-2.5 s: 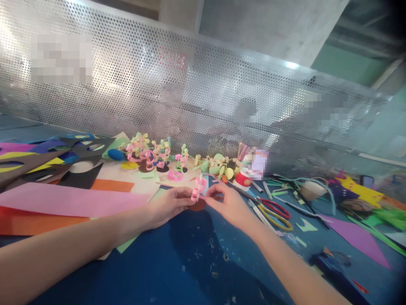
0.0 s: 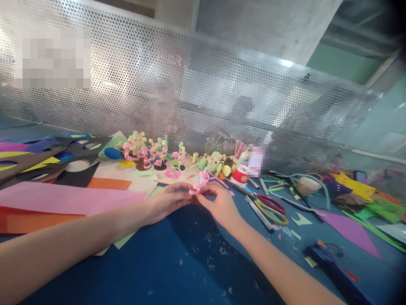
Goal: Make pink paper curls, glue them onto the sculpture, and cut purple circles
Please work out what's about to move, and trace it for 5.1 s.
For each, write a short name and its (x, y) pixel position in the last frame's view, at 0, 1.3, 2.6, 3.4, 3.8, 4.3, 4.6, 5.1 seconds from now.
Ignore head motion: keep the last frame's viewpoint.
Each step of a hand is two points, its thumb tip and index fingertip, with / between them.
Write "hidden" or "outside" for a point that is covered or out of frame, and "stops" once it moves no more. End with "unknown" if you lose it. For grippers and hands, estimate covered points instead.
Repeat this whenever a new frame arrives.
blue hot glue gun: (325, 261) (325, 261) (325, 261) (325, 261) (334, 262) (254, 210) (226, 198) (225, 198)

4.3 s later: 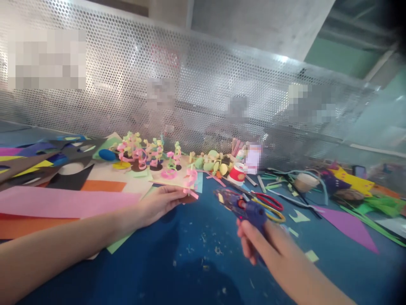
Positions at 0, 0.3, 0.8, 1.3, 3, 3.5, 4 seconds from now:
blue hot glue gun: (244, 209) (216, 197) (216, 198) (216, 200) (218, 201) (293, 204) (313, 251)
right hand: (245, 221)/(240, 234) (218, 209)/(219, 228) (215, 207)/(219, 229) (214, 209)/(219, 233) (215, 209)/(222, 235) (273, 207)/(266, 225) unknown

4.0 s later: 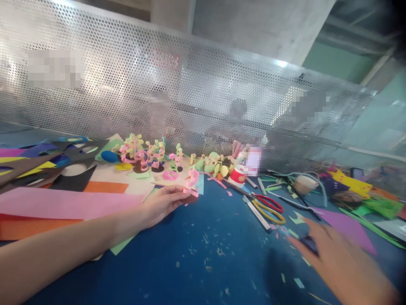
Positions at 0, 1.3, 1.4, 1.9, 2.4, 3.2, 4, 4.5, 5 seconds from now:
pink paper curl sculpture on brown base: (191, 186) (189, 182) (190, 184) (193, 188) (191, 181) (191, 186) (192, 189) (200, 185) (200, 189)
left hand: (189, 193)/(193, 193) (187, 195)/(187, 185) (187, 196)/(187, 187) (188, 195)/(187, 186) (183, 186)/(187, 187) (186, 195)/(186, 188) (186, 195)/(188, 191) (179, 176)/(183, 177) (182, 203)/(186, 201)

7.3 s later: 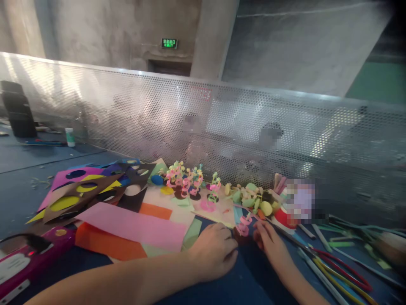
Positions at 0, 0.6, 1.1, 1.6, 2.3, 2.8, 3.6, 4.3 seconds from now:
pink paper curl sculpture on brown base: (244, 227) (244, 232) (251, 234) (235, 201) (237, 205) (238, 199) (217, 218) (227, 232)
long pink paper sheet: (133, 226) (133, 226) (154, 237) (173, 234) (217, 274) (232, 290) (229, 290) (232, 292)
left hand: (237, 254)/(236, 253) (219, 217)/(212, 225) (152, 253)/(165, 221) (182, 251)/(184, 221) outside/(251, 265) outside/(240, 288) outside outside
right hand: (256, 223)/(254, 229) (241, 241)/(244, 237) (248, 241)/(248, 239) (230, 203)/(231, 201) outside/(258, 300) (246, 218)/(243, 208) (228, 235)/(220, 234) outside

